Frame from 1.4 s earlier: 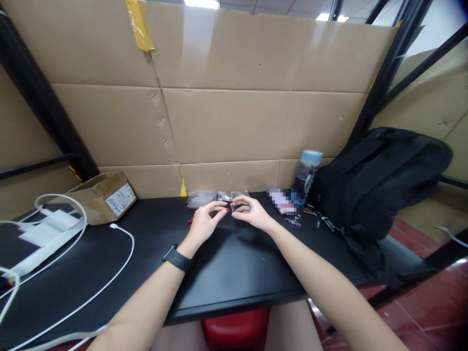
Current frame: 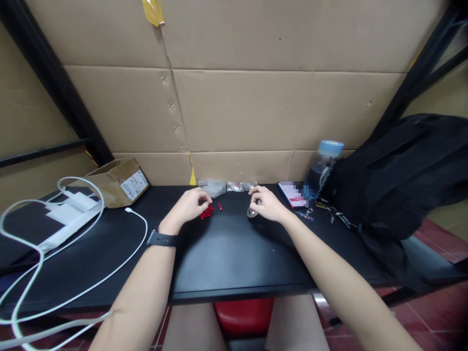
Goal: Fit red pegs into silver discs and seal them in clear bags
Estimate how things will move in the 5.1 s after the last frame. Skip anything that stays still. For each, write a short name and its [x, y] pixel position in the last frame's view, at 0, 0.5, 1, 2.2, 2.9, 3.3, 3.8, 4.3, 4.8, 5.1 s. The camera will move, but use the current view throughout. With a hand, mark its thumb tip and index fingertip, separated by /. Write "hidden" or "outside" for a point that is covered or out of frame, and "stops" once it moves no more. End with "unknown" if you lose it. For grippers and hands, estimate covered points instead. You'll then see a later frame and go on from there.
silver disc: [252, 212] [247, 215] [247, 215] [247, 215] [247, 215] [245, 215] [241, 204] [243, 203] [247, 200] [256, 190]
silver disc: hidden [263, 204] [255, 194] [238, 198] [236, 207] [235, 209] [238, 204] [241, 203] [245, 200] [253, 190]
red peg: hidden hidden [224, 201] [234, 199] hidden hidden hidden [237, 204] [240, 201] [248, 193]
left hand: [209, 202]/[212, 204] [225, 207]/[223, 208] [225, 200]/[226, 204] [237, 199]/[231, 194] [243, 210]/[242, 208] [234, 205]/[236, 207] [237, 203]/[239, 205] [215, 200]/[215, 205] [211, 198]/[213, 195] [231, 200]/[230, 191]
right hand: [251, 206]/[253, 210] [261, 207]/[260, 201] [253, 200]/[253, 192] [238, 207]/[241, 198] [241, 202]/[242, 209] [245, 212]/[245, 212] [239, 199]/[242, 199] [239, 204]/[241, 195] [243, 201]/[244, 192] [252, 195]/[250, 185]

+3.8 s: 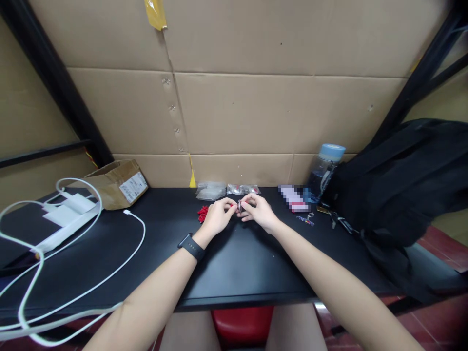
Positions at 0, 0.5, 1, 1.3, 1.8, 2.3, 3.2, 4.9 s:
silver disc: [241, 208] [243, 206] [247, 203] [256, 193] [262, 203] [254, 219] hidden hidden
silver disc: [238, 208] [241, 206] [245, 203] [253, 193] [256, 205] [252, 221] [237, 208] [261, 191]
clear plastic bag: hidden hidden hidden [231, 196] [246, 223] [241, 219] [241, 217] [260, 192]
red peg: hidden [236, 207] [240, 204] [248, 197] hidden hidden hidden hidden
left hand: [237, 206]/[238, 208] [215, 203]/[214, 208] [211, 201]/[213, 198] [230, 204]/[229, 194] [246, 242]/[251, 229] [238, 242]/[249, 231] [235, 236]/[247, 232] [231, 207]/[233, 207]
right hand: [238, 202]/[242, 202] [239, 207]/[241, 198] [243, 204]/[244, 195] [252, 199]/[251, 188] [258, 213]/[256, 205] [251, 230]/[253, 222] [243, 212]/[244, 209] [267, 191]/[264, 185]

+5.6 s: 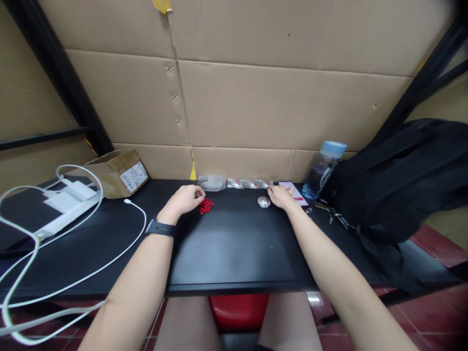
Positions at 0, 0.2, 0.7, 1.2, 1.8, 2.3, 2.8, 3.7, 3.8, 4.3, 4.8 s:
silver disc: [263, 202] [263, 202] [263, 201] [244, 191] [239, 194] [242, 202] [251, 222] stops
silver disc: hidden hidden hidden hidden hidden hidden hidden [254, 190] [246, 192] [234, 194] [239, 195]
red peg: hidden hidden hidden [232, 193] [233, 194] [243, 207] [253, 221] stops
red peg: hidden hidden hidden hidden hidden hidden hidden [221, 196] [225, 194] [231, 194] [236, 198]
left hand: [202, 198]/[204, 199] [207, 203]/[207, 203] [212, 199]/[213, 202] [233, 194]/[233, 190] [235, 195]/[236, 195] [212, 195]/[214, 196] [204, 212]/[206, 214] [221, 196]/[222, 197] [225, 194]/[226, 196] [234, 194]/[236, 196] [235, 192]/[236, 193]
right hand: [270, 189]/[268, 192] [264, 189]/[262, 189] [262, 201]/[259, 199] [243, 198]/[245, 186] [238, 194]/[238, 198] [243, 202]/[248, 209] [253, 203]/[253, 207] [254, 197]/[254, 186] [247, 198]/[248, 187] [236, 204]/[235, 189] [242, 195]/[242, 202]

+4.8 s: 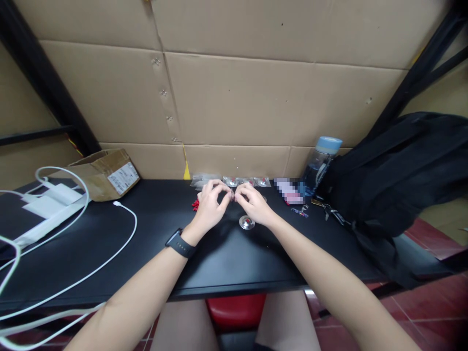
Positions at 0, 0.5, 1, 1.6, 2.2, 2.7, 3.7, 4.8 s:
silver disc: [247, 222] [247, 222] [239, 202] [233, 199] [233, 197] [237, 196] [264, 181] [262, 205]
silver disc: [233, 195] [232, 202] [231, 200] [230, 199] [229, 198] [233, 196] [257, 179] [258, 206]
clear plastic bag: hidden hidden hidden hidden hidden hidden [235, 195] [239, 205]
left hand: [229, 192]/[230, 192] [237, 202]/[239, 202] [230, 198]/[231, 201] [230, 197]/[231, 198] [228, 196]/[229, 192] [233, 194]/[233, 196] [230, 200]/[234, 194] [242, 231]/[248, 216]
right hand: [236, 195]/[237, 202] [240, 197]/[242, 205] [240, 200]/[241, 203] [231, 199]/[230, 191] [233, 202]/[231, 192] [233, 205]/[231, 187] [254, 186]/[256, 172] [255, 221]/[255, 212]

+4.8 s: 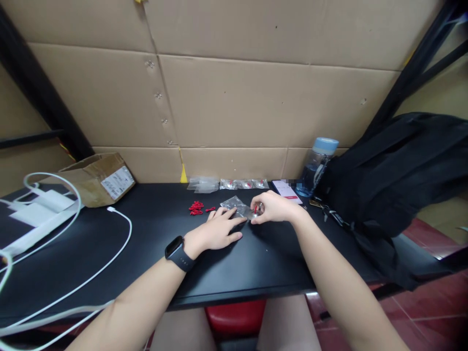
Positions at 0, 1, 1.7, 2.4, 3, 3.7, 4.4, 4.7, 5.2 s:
silver disc: [256, 209] [235, 204] [233, 207] [241, 186] [237, 183] hidden hidden hidden hidden
clear plastic bag: [237, 209] [235, 211] [233, 207] [240, 188] [239, 183] hidden hidden hidden hidden
clear plastic bag: hidden hidden hidden hidden [200, 185] [230, 206] stops
silver disc: [257, 203] [257, 203] [257, 203] [257, 203] [257, 203] [256, 201] [229, 199] stops
left hand: [240, 235]/[247, 219] [236, 233]/[242, 224] [227, 206]/[230, 203] [214, 197]/[215, 200] [214, 198]/[220, 192] [209, 207]/[210, 212] [229, 198]/[223, 192] [227, 200]/[223, 194] [225, 201]/[227, 197]
right hand: [253, 224]/[253, 215] [238, 208]/[239, 207] [236, 213]/[233, 207] [242, 190]/[243, 183] [250, 190]/[250, 185] [259, 204]/[255, 194] [229, 210]/[230, 192] [228, 211]/[232, 194] [229, 209]/[235, 196]

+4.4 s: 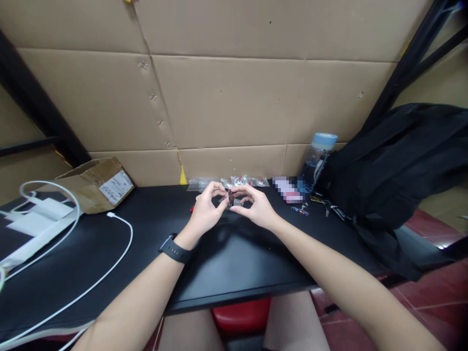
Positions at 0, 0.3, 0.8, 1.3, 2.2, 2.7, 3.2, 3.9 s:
silver disc: [230, 199] [230, 199] [231, 199] [234, 200] [233, 198] [236, 199] [237, 204] [251, 222]
left hand: [230, 198]/[224, 192] [228, 200]/[224, 194] [226, 201]/[228, 197] [226, 200]/[231, 201] [232, 199]/[225, 196] [232, 197]/[225, 196] [234, 211]/[239, 194] [196, 204]/[195, 204]
right hand: [231, 210]/[231, 191] [230, 210]/[234, 193] [231, 209]/[237, 195] [234, 199]/[237, 198] [233, 211]/[238, 197] [236, 199]/[236, 206] [238, 204]/[239, 208] [253, 216]/[257, 218]

